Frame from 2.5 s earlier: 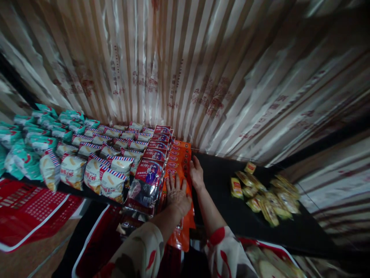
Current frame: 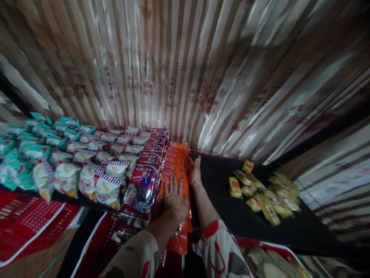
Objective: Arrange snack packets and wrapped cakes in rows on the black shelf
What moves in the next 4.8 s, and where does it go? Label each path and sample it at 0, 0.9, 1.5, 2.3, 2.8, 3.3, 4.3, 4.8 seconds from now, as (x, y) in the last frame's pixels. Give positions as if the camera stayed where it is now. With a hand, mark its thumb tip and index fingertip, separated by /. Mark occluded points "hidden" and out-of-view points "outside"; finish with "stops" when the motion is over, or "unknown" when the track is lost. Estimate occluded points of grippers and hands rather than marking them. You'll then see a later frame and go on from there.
row of orange snack packets: (176, 184) (173, 183) (174, 184) (176, 186) (175, 187) (175, 187) (170, 204) (169, 208)
left hand: (186, 194)/(182, 179) (185, 194)/(182, 178) (187, 195)/(182, 180) (187, 192)/(181, 175) (184, 197)/(176, 183) (183, 197)/(177, 184) (182, 263)/(186, 234) outside/(184, 275)
right hand: (198, 159)/(199, 158) (201, 161)/(201, 156) (194, 152)/(196, 150) (212, 202)/(206, 190) (207, 201)/(203, 190) (207, 201)/(203, 190) (193, 223)/(191, 209) (181, 226)/(183, 209)

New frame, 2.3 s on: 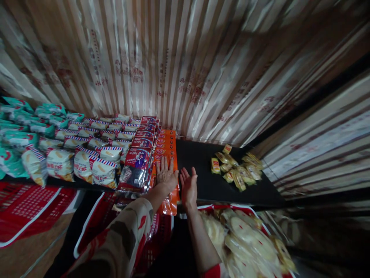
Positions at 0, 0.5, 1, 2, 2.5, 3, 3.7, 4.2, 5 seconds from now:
row of orange snack packets: (166, 164) (166, 165) (166, 165) (162, 176) (161, 180) (164, 180) (163, 170) (163, 170) (172, 186)
red basket of wrapped cakes: (240, 243) (240, 243) (240, 243) (240, 243) (240, 243) (240, 243) (240, 243) (240, 243) (237, 253)
left hand: (177, 171)/(171, 157) (174, 175)/(167, 164) (173, 175)/(168, 165) (172, 220)/(175, 201) (167, 265)/(173, 229) (164, 269)/(169, 236) (168, 236)/(175, 211) (174, 236)/(180, 213) outside
right hand: (196, 176)/(192, 168) (193, 176)/(190, 169) (193, 175)/(190, 169) (180, 192)/(179, 183) (171, 195)/(173, 184) (174, 192)/(174, 182) (174, 170)/(175, 164) (180, 168)/(180, 162) (244, 240)/(248, 227)

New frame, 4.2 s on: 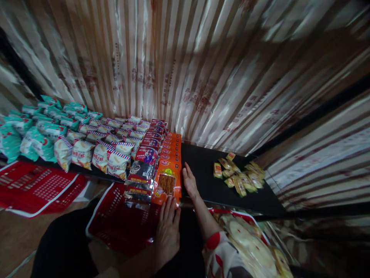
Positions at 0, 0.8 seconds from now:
row of orange snack packets: (169, 167) (176, 181)
red basket of wrapped cakes: (246, 246) (234, 258)
left hand: (175, 228)/(181, 208) outside
right hand: (184, 168)/(184, 164) (242, 244)/(246, 233)

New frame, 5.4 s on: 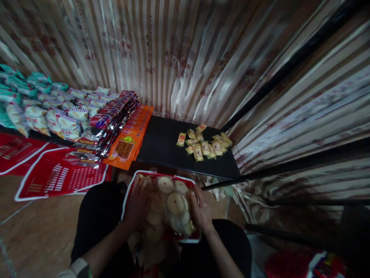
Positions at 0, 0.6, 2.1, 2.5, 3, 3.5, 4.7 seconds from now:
round wrapped cake with red label: hidden hidden (166, 186) (173, 196) (177, 195) (171, 170) (159, 115)
left hand: (147, 196)/(150, 183) (164, 196)/(166, 186) (156, 187)/(163, 182) (173, 212)/(178, 212) (159, 203)/(170, 202) (160, 174)/(166, 169) (158, 124)/(162, 117)
right hand: (192, 195)/(193, 187) (170, 194)/(169, 184) (171, 203)/(174, 189) (187, 192)/(178, 191) (180, 205)/(184, 197) (178, 177)/(176, 176) (162, 116)/(162, 115)

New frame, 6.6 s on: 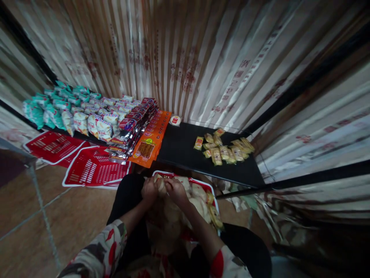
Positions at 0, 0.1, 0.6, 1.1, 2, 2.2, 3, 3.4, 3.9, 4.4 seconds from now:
round wrapped cake with red label: (160, 185) (161, 185) (166, 178) (180, 164) (179, 132) (178, 125) (176, 120) (176, 120) (174, 123) (174, 123)
left hand: (156, 182)/(156, 177) (154, 183)/(155, 178) (161, 177)/(160, 172) (173, 166)/(170, 155) (177, 136)/(176, 131) (176, 134)/(178, 127) (176, 132)/(179, 123) (176, 132)/(177, 123) (181, 158)/(186, 156) (169, 213)/(176, 201)
right hand: (167, 184)/(162, 181) (168, 183)/(163, 181) (173, 182)/(172, 176) (188, 164)/(187, 162) (183, 132)/(186, 132) (182, 125)/(182, 126) (179, 122)/(179, 121) (181, 124)/(183, 121) (186, 154)/(184, 150) (189, 203)/(186, 198)

